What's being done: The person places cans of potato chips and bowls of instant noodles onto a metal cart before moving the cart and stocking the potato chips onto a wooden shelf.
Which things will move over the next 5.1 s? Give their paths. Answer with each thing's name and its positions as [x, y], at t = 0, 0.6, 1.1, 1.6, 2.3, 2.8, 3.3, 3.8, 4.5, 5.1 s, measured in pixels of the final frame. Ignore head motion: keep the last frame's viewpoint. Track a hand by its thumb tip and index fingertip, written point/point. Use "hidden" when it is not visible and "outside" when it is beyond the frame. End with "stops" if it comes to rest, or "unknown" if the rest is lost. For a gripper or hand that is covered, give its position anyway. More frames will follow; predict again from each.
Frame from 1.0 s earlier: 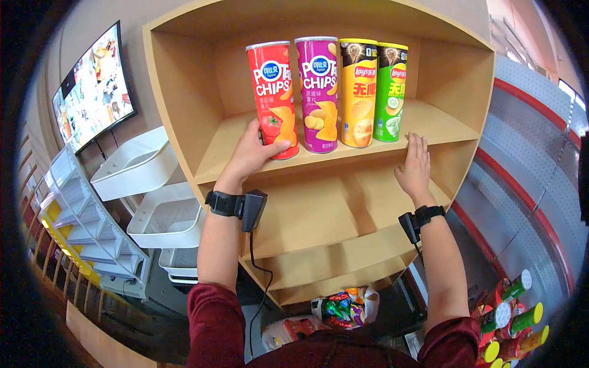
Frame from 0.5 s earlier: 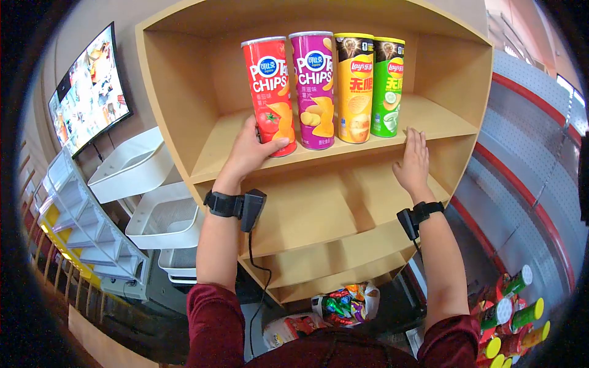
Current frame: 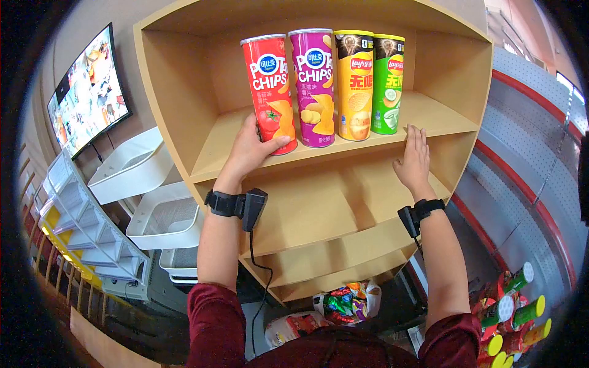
red potato chips can: [270, 94] [271, 94] [272, 93] [273, 93] [273, 93] [272, 108] stops

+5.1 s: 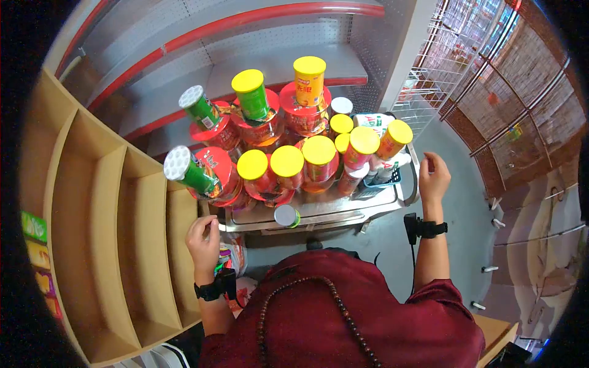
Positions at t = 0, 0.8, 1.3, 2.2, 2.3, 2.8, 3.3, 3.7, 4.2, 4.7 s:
magenta potato chips can with white lid: [340, 109] [340, 109] [340, 109] [340, 107] [338, 107] [342, 96] [372, 6] [179, 196] [152, 330] [131, 339]
left hand: [214, 221]/[214, 220] [225, 288]/[223, 285] [225, 263]/[223, 260] [251, 203]/[248, 204] [250, 206]/[248, 206] [251, 211]/[248, 211] [230, 236]/[227, 234] [199, 297]/[190, 291] [192, 342]/[163, 331] [157, 345]/[139, 342]
right hand: [425, 158]/[426, 153] [416, 210]/[417, 204] [443, 124]/[443, 115] [344, 104]/[335, 96] [342, 106]/[336, 101] [354, 96]/[339, 80] outside [121, 116]/[121, 72] [121, 343]/[97, 308] [136, 358]/[116, 340]

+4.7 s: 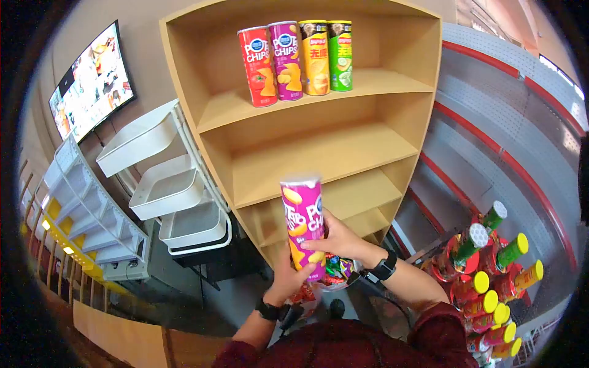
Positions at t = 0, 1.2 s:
magenta potato chips can with white lid: [305, 227] [310, 143]
left hand: [316, 263]/[300, 235] [327, 179]/[306, 155]
right hand: [302, 244]/[302, 208] [309, 170]/[318, 139]

